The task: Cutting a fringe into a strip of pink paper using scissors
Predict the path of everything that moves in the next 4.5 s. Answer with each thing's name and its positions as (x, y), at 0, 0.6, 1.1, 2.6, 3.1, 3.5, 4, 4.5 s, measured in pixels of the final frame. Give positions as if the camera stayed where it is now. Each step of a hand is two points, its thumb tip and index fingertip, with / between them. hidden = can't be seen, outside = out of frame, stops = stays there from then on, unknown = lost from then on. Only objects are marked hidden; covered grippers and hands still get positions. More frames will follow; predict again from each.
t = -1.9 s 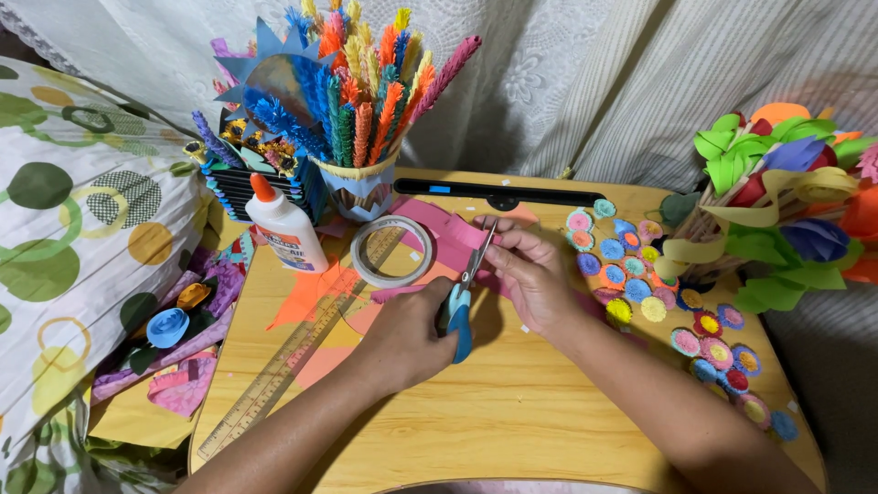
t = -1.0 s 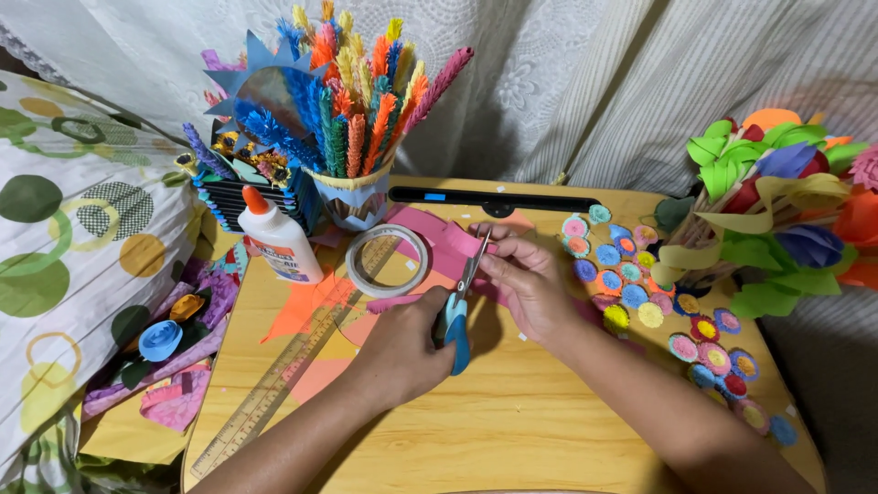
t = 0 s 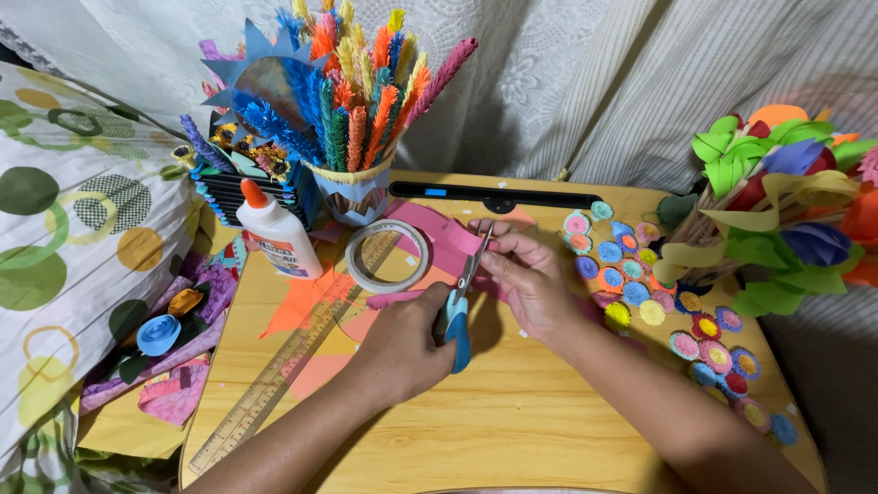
left hand: (454, 341)/(455, 317) (455, 339)/(456, 321) (455, 338)/(455, 322) (451, 341)/(448, 331) (449, 345)/(446, 335) (444, 336)/(443, 321) (447, 341)/(444, 331) (443, 340)/(440, 330)

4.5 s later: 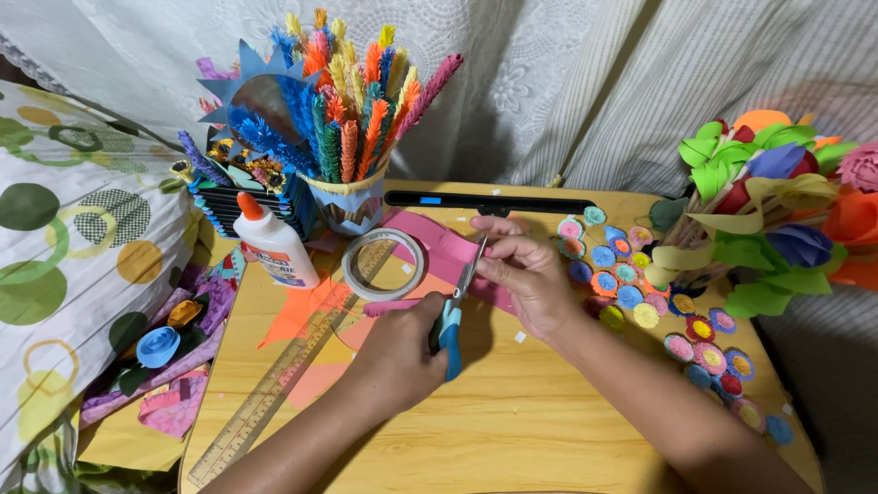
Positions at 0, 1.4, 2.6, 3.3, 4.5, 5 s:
left hand: (439, 347)/(436, 337) (445, 353)/(438, 344) (440, 347)/(438, 336) (438, 351)/(437, 339) (432, 347)/(452, 331) (416, 356)/(433, 321)
right hand: (478, 266)/(488, 263) (477, 270)/(487, 271) (479, 266)/(488, 263) (478, 272)/(491, 267) (479, 269)/(488, 266) (484, 286)/(470, 266)

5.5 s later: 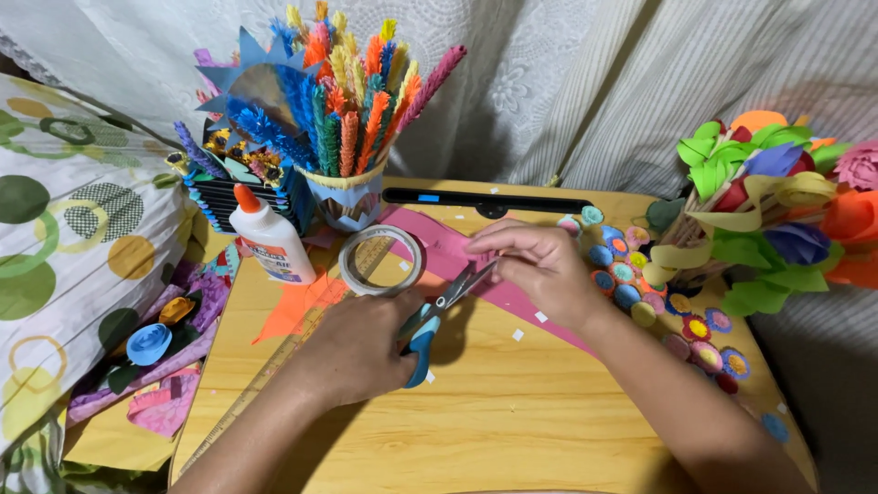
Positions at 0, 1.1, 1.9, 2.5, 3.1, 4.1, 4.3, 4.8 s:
left hand: (406, 356)/(432, 309) (414, 354)/(428, 327) (412, 361)/(423, 340) (409, 360)/(420, 341) (415, 358)/(430, 328) (413, 362)/(426, 337) (412, 361)/(421, 340) (410, 360)/(419, 340)
right hand: (496, 270)/(468, 250) (472, 287)/(457, 258) (476, 286)/(456, 262) (482, 283)/(459, 260) (484, 282)/(460, 255) (484, 285)/(457, 265) stops

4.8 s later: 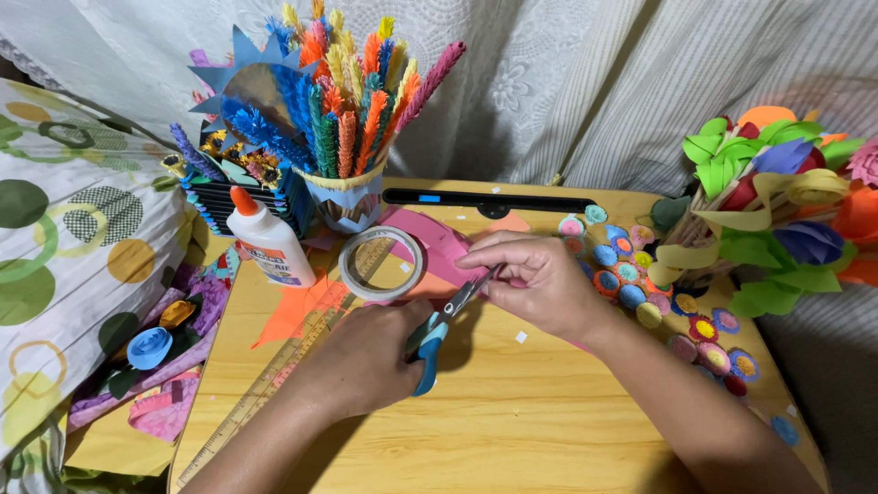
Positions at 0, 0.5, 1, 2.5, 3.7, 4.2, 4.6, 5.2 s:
small pink paper strip: (460, 255) (459, 252) (459, 253) (458, 251) (456, 252) (457, 251) (474, 244) (480, 269)
left hand: (411, 363)/(420, 343) (412, 363)/(438, 317) (414, 362)/(434, 328) (414, 355)/(427, 337) (413, 363)/(425, 330) (409, 359)/(418, 336) (401, 364)/(428, 302) (404, 370)/(416, 340)
right hand: (481, 285)/(459, 264) (488, 284)/(461, 258) (489, 283)/(459, 259) (485, 281)/(458, 254) (475, 288)/(455, 258) (475, 285)/(455, 256) (510, 264)/(472, 244) (483, 269)/(475, 253)

